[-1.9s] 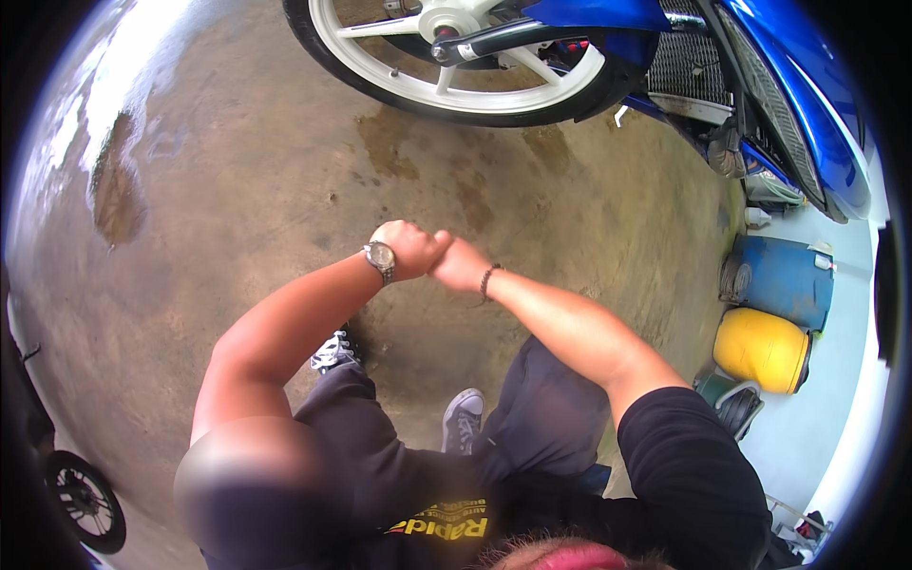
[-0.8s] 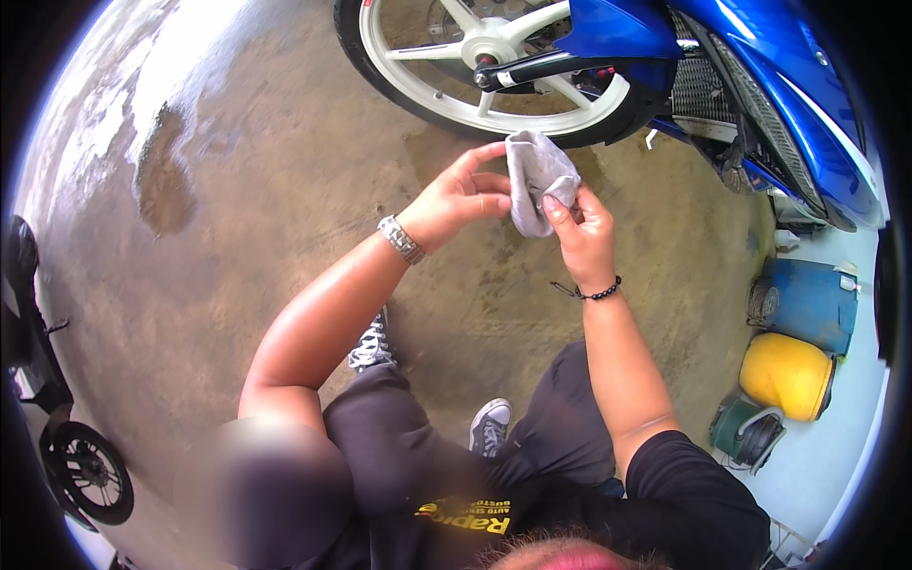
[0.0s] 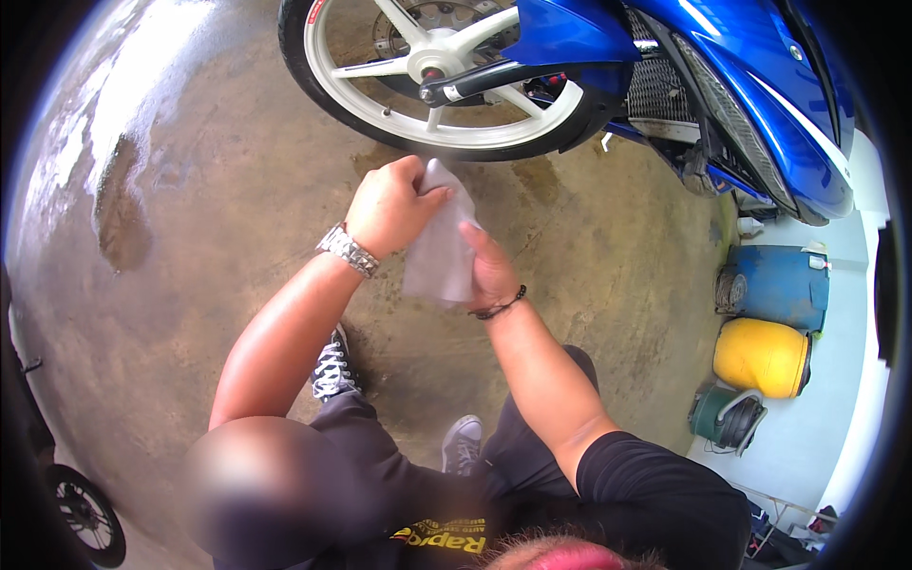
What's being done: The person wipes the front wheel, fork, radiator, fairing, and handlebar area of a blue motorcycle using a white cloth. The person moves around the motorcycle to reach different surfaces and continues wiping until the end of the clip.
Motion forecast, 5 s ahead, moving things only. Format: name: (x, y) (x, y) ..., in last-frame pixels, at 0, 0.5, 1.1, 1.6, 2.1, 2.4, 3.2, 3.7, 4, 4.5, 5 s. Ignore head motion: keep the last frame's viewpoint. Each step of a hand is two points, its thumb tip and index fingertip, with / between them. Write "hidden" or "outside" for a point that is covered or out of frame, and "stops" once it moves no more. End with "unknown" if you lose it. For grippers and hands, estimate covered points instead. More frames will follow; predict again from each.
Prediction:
white cloth: (442, 235) (580, 13) (619, 38) (647, 60) (592, 79) (486, 83) (570, 101) (450, 132) (468, 139) (449, 122) (366, 101)
left hand: (449, 193)/(420, 192) (333, 249)/(321, 251) (375, 285)/(364, 283) (369, 291)/(359, 287) (366, 272)/(364, 277) (369, 277)/(367, 284) (347, 288)/(350, 294) (332, 297)/(334, 303) (334, 303)/(335, 310) (319, 302)/(322, 309) (314, 299)/(317, 306)
right hand: (470, 221)/(431, 209) (552, 30)/(604, 10) outside (648, 71)/(661, 44) (582, 78)/(599, 61) (470, 95)/(475, 84) (548, 138)/(543, 119) (437, 153)/(435, 140) (472, 154)/(467, 144) (444, 133)/(445, 127) (378, 129)/(358, 115)

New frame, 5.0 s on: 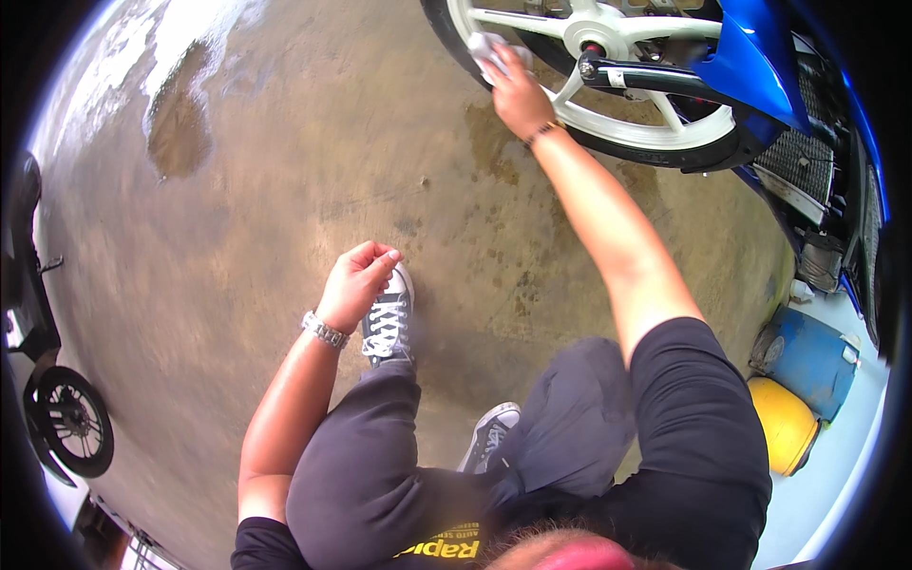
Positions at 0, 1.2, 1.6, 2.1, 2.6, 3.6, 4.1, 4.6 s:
white cloth: (494, 51) hidden (457, 5) (534, 98) (638, 123) (658, 129) (578, 104) (474, 20)
left hand: (396, 252)/(396, 261) (386, 240)/(389, 249) (377, 239)/(384, 246) (391, 234)/(395, 241) (379, 236)/(386, 243) (461, 226)/(456, 231) (543, 98)/(548, 76) (466, 34)/(461, 12)
right hand: (501, 85)/(483, 64) outside (457, 19)/(448, 8) (540, 110)/(539, 107) (646, 142)/(645, 138) (662, 132)/(672, 126) (682, 296)/(691, 263) (658, 407)/(658, 401)

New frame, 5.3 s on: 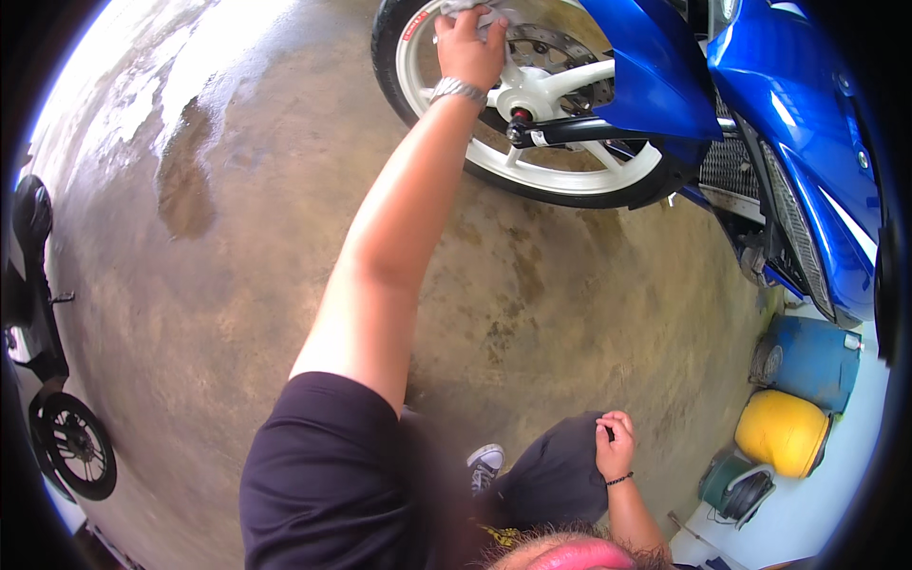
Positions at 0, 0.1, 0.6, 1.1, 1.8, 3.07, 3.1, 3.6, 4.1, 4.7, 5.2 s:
white cloth: (477, 14) (472, 7) (550, 67) (536, 67) (572, 71) (533, 138) (533, 137) (525, 137) (505, 150) (516, 123) (453, 108)
left hand: (493, 23)/(475, 12) (505, 28)/(486, 20) (570, 86)/(555, 47) (550, 103)/(541, 78) (555, 103)/(565, 105) (544, 111)/(497, 94) (546, 111)/(496, 94) (508, 104)/(514, 112) (501, 128)/(488, 123) (537, 117)/(507, 118) (428, 93)/(428, 92)
right hand: (600, 428)/(601, 424) (600, 426)/(601, 422) (595, 421)/(597, 417) (594, 421)/(597, 419) (588, 413)/(592, 411) (591, 420)/(593, 415) (591, 419)/(593, 415) (587, 408)/(587, 404) (587, 411)/(588, 408) (591, 419)/(593, 417) (589, 416)/(591, 415)

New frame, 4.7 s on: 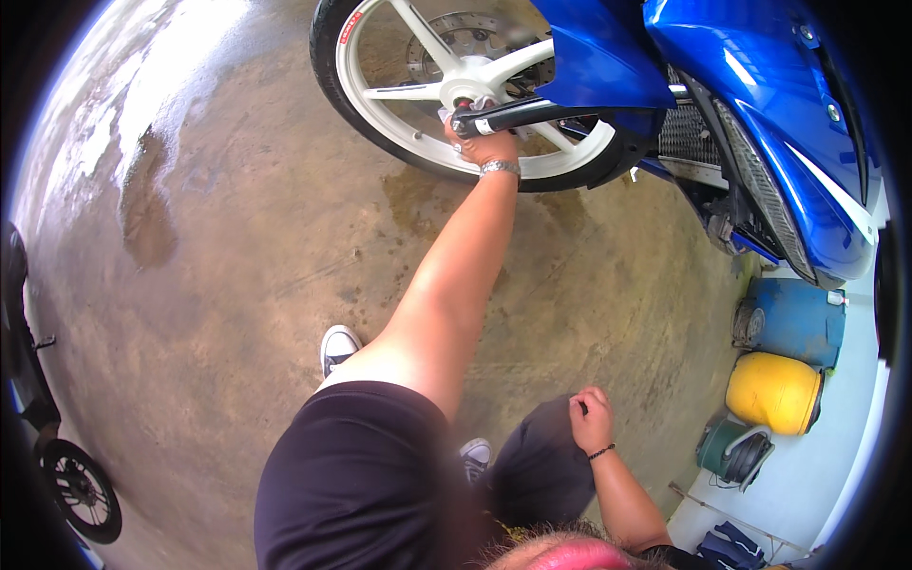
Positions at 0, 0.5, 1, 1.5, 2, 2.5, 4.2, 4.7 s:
white cloth: (465, 114) (398, 106) (376, 47) (540, 32) (591, 137) (597, 183) (671, 191) (656, 196)
left hand: (485, 105)/(455, 110) (371, 93)/(372, 93) (373, 37)/(380, 28) (540, 44)/(543, 45) (560, 141)/(587, 123) (581, 205)/(578, 200) (668, 164)/(675, 158) (648, 172)/(654, 168)
right hand: (572, 403)/(575, 401) (570, 401)/(572, 399) (564, 392)/(567, 391) (566, 394)/(568, 392) (567, 402)/(569, 399) (568, 409)/(570, 408) (582, 439)/(582, 438) (588, 434)/(588, 434)

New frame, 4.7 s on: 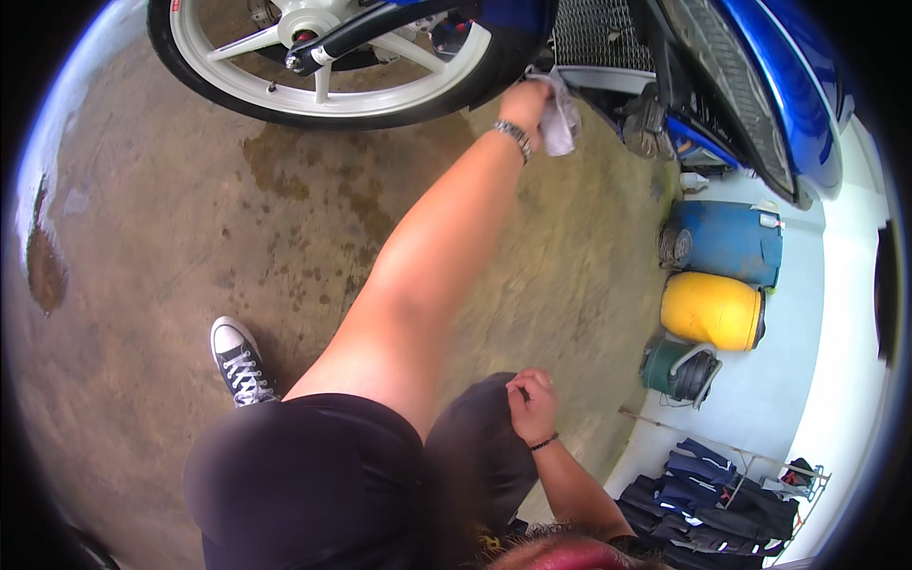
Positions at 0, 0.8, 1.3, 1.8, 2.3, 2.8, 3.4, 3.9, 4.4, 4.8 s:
white cloth: (557, 114) (592, 72) (551, 114) (606, 133) (647, 145) (589, 72) (561, 31) outside hidden outside
left hand: (545, 89)/(553, 85) (591, 104)/(615, 80) (537, 96)/(550, 97) (599, 137)/(615, 132) (690, 219)/(593, 55) (572, 26)/(584, 5) (665, 96)/(621, 29) (683, 60)/outside unknown
right hand: (513, 386)/(513, 386) (517, 382)/(516, 382) (511, 377)/(510, 376) (502, 365)/(501, 366) (484, 350)/(485, 350) (496, 345)/(497, 347) (495, 342)/(495, 344) (487, 333)/(489, 335) stops

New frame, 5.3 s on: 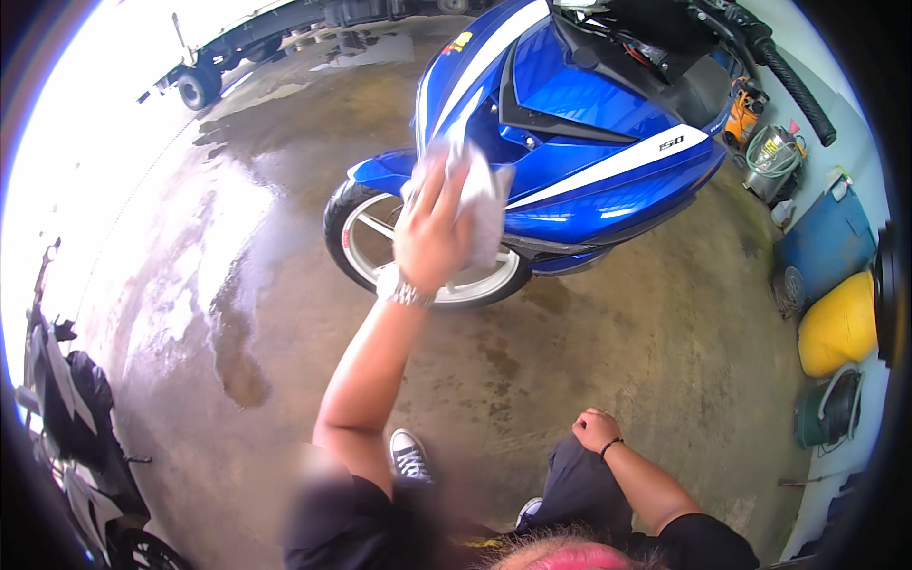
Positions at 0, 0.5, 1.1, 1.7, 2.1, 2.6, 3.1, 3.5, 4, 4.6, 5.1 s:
white cloth: (470, 199) (503, 159) (524, 131) (664, 124) (510, 21) (408, 103) (510, 350) (576, 368) (596, 396) (641, 354) (626, 398)
left hand: (464, 204)/(459, 167) (517, 165)/(497, 156) (537, 143)/(507, 111) (670, 146)/(673, 121) (510, 42)/(498, 33) (403, 119)/(403, 109) (494, 344)/(515, 331) (529, 320)/(547, 324) (581, 356)/(581, 358) (584, 313)/(603, 329) (609, 389)/(618, 370)
right hand: (576, 424)/(580, 427) (560, 416)/(562, 418) (557, 417)/(558, 419) (539, 420)/(540, 421) (543, 423)/(543, 424) (543, 423)/(541, 421) (565, 364)/(558, 354) (612, 370)/(591, 339) (644, 380)/(618, 382) (696, 353)/(680, 348) (658, 399)/(649, 381)

